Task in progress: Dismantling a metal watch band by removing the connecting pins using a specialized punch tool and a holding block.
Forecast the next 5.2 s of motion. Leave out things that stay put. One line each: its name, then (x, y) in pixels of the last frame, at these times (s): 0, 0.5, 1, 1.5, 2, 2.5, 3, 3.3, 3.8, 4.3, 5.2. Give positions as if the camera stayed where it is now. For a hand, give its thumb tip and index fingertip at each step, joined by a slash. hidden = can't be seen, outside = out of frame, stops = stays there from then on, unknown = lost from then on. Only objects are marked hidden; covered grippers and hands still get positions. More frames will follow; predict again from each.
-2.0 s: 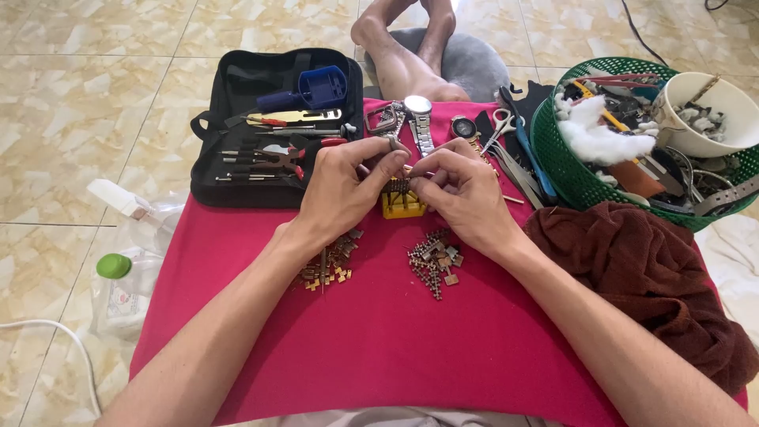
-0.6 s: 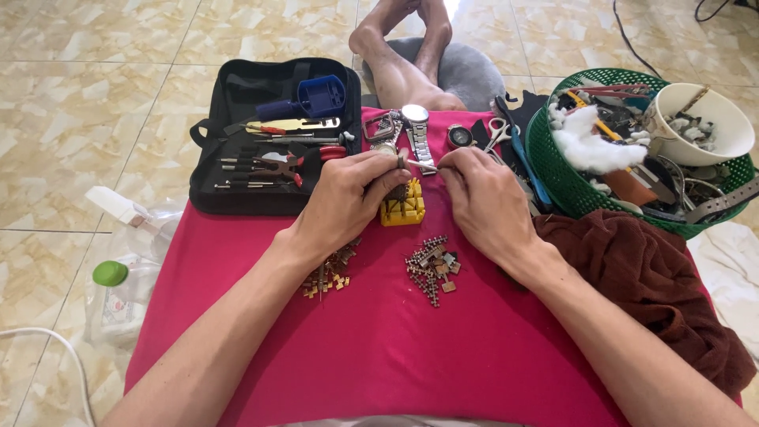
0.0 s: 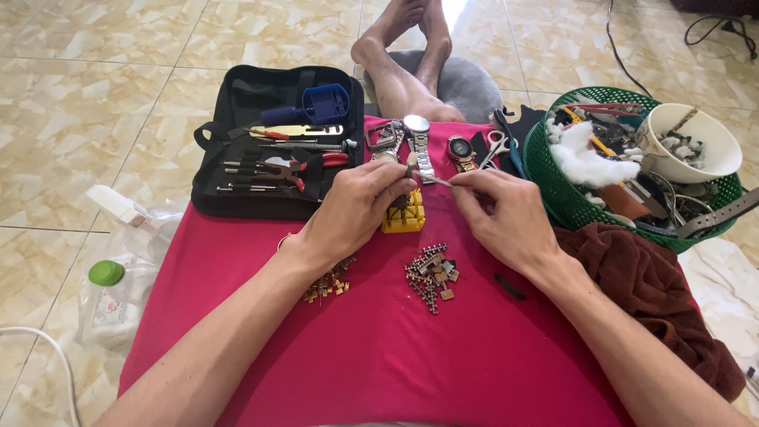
small watchmaker's hammer: (441, 181) (470, 147) (456, 160) (438, 195) (509, 217) stops
metal pin punch: (409, 173) (412, 173) (411, 180) (393, 161) (377, 146) (377, 146) (381, 150) (380, 148) (385, 147) (391, 140) (392, 157)
metal link watch band: (401, 202) (400, 203) (402, 206) (389, 196) (388, 188) (384, 187) (388, 196) (383, 196) (387, 198) (392, 201) (393, 204)
left hand: (408, 180)/(419, 171) (408, 183)/(419, 172) (407, 190)/(419, 176) (398, 170)/(403, 169) (387, 150)/(397, 159) (385, 150)/(393, 156) (392, 153)/(401, 161) (391, 151)/(401, 160) (395, 155)/(401, 161) (399, 148)/(402, 153) (402, 160)/(394, 161)
right hand: (459, 192)/(447, 182) (488, 163)/(476, 152) (478, 170)/(468, 166) (450, 205)/(446, 194) (405, 207)/(408, 206) (434, 233)/(429, 233) (410, 200)/(405, 203) (430, 229)/(428, 241) (401, 206)/(400, 198) (407, 201)/(407, 196) (410, 208)/(409, 197)

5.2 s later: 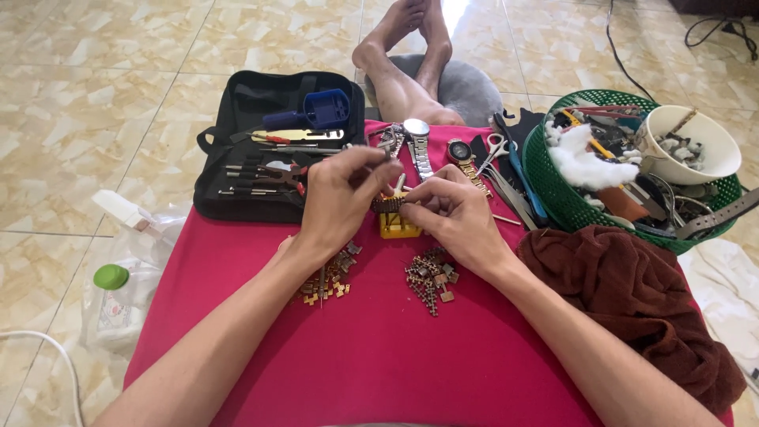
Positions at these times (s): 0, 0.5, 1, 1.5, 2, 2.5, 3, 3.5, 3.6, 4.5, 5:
metal pin punch: (388, 159) (396, 157) (395, 162) (396, 162) (397, 162) (397, 159) (401, 161) (401, 163) (401, 162) (400, 162) (407, 169)
left hand: (398, 162)/(390, 163) (404, 166)/(406, 156) (404, 168)/(402, 161) (407, 171)/(405, 164) (406, 171)/(404, 163) (404, 167)/(404, 163) (405, 170)/(403, 164) (406, 170)/(406, 164) (406, 170)/(404, 163) (405, 169)/(403, 163) (411, 179)/(411, 170)

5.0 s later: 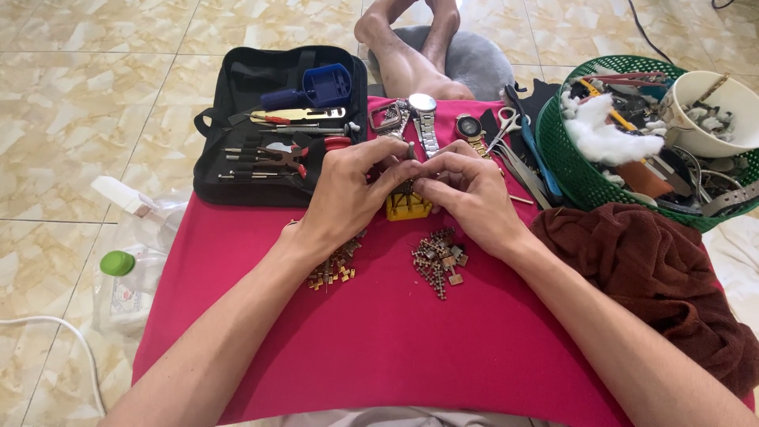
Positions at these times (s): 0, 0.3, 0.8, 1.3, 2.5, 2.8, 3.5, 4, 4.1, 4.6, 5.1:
small watchmaker's hammer: (517, 199) (517, 199) (450, 178) (449, 167) (454, 146) (439, 170) (510, 197) stops
metal pin punch: (410, 152) (412, 152) (411, 155) (409, 156) (410, 159) (399, 145) (382, 132) (370, 124) stops
metal link watch band: (403, 189) (403, 188) (405, 188) (403, 188) (403, 194) (400, 182) (390, 176) (382, 167) (385, 171) (387, 183) (384, 184)
left hand: (415, 162)/(415, 152) (412, 160)/(415, 151) (418, 165)/(416, 161) (413, 168)/(413, 158) (414, 174)/(412, 165) (409, 167)/(405, 156) (398, 147)/(398, 137) (387, 139)/(385, 129) (394, 146)/(393, 135) (392, 137)/(392, 141) (391, 138)/(388, 140)
right hand: (419, 186)/(414, 173) (419, 185)/(415, 173) (444, 174)/(444, 164) (459, 179)/(454, 169) (476, 163)/(463, 156) (464, 180)/(452, 169) (410, 185)/(406, 181) (440, 239)/(438, 241) (439, 212)/(435, 213) (406, 188)/(405, 189) (412, 196)/(415, 194)

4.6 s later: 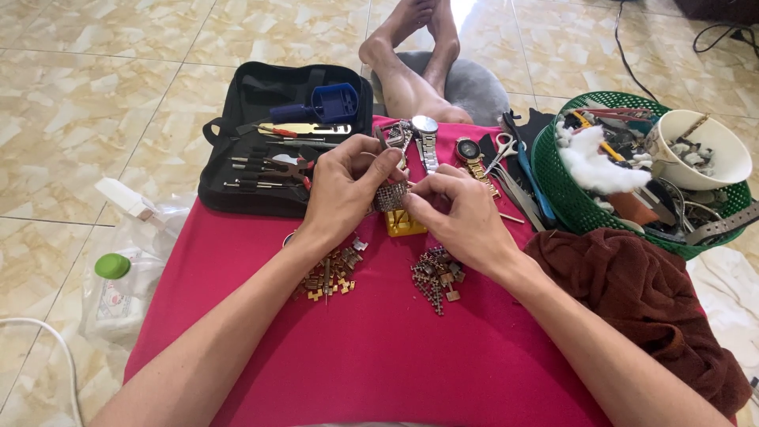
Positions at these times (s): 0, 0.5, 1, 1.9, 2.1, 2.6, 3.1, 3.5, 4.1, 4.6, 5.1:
metal pin punch: (383, 141) (382, 141) (384, 142) (404, 153) (401, 152) (399, 164) (400, 166) (398, 163) (399, 164) stops
metal link watch band: (391, 196) (389, 197) (392, 194) (401, 201) stops
left hand: (400, 152)/(399, 156) (399, 153)/(394, 155) (398, 154)/(396, 153) (407, 163)/(409, 159) (405, 163)/(413, 157) (403, 182)/(414, 170) stops
right hand: (410, 202)/(409, 202) (416, 210)/(419, 208) (409, 196)/(407, 184) (418, 206)/(418, 197) (414, 205)/(414, 193) (417, 206)/(416, 195) (418, 202)/(413, 193) stops

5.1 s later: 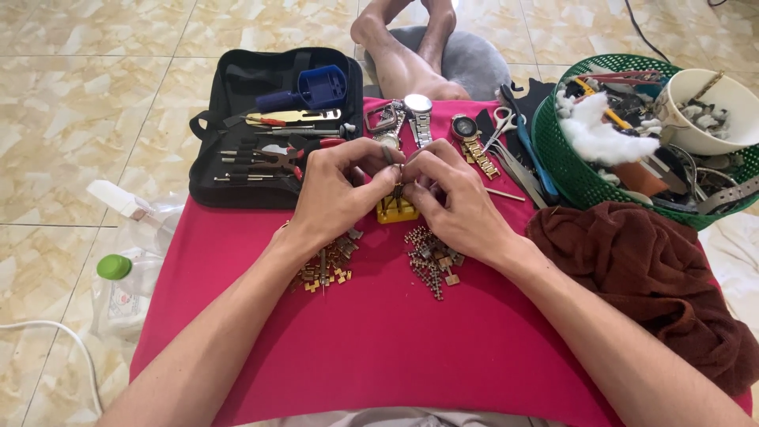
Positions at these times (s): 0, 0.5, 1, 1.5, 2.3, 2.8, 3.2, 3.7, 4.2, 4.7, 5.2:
small watchmaker's hammer: (499, 193) (499, 193) (499, 193) (499, 193) (499, 193) (435, 166) (445, 153) (445, 158) (444, 155) (446, 154) (447, 148)
metal pin punch: (388, 157) (388, 155) (396, 164) (397, 167) (395, 165) (397, 163) (394, 167) stops
left hand: (394, 172)/(401, 157) (393, 172)/(402, 156) (400, 178)/(405, 166) (401, 179)/(403, 174) (396, 179)/(403, 171) (398, 178)/(407, 168) (397, 180)/(405, 172) (396, 183)/(404, 175) (396, 184)/(402, 177) (405, 181)/(397, 176) (407, 185)/(398, 180)
right hand: (410, 188)/(401, 181) (412, 187)/(401, 182) (411, 188)/(406, 184) (413, 188)/(410, 183) (447, 177)/(453, 164) (457, 173)/(451, 172) (474, 163)/(461, 162) (468, 164)/(458, 165) (470, 162)/(460, 164) (472, 161)/(462, 164) (478, 159)/(467, 162)

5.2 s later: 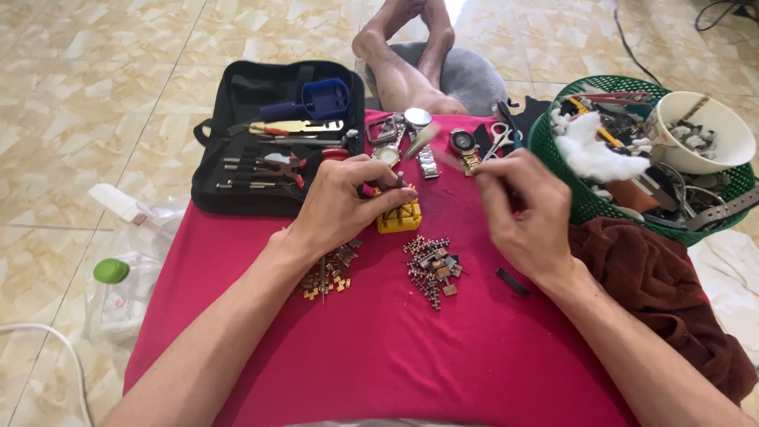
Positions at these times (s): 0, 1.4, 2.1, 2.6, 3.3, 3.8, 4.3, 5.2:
small watchmaker's hammer: (452, 159) (499, 214) stops
metal pin punch: (400, 180) (364, 135) (366, 135) (372, 140) (371, 141) (382, 155) (386, 152) (387, 151)
metal link watch band: (395, 210) (376, 184) (377, 184) (382, 190) (376, 190) (381, 195) (379, 194) (391, 195)
left hand: (411, 193)/(401, 188) (382, 147)/(385, 149) (384, 146)/(385, 145) (390, 151)/(390, 155) (385, 147)/(386, 156) (393, 168)/(392, 162) (392, 167)/(393, 157) (395, 162)/(402, 155)
right hand: (481, 170)/(471, 173) (414, 211)/(415, 207) (421, 216)/(423, 217) (409, 193)/(405, 194) (394, 195)/(397, 188) (401, 199)/(400, 193) (388, 231)/(402, 181) (405, 198)/(402, 188)

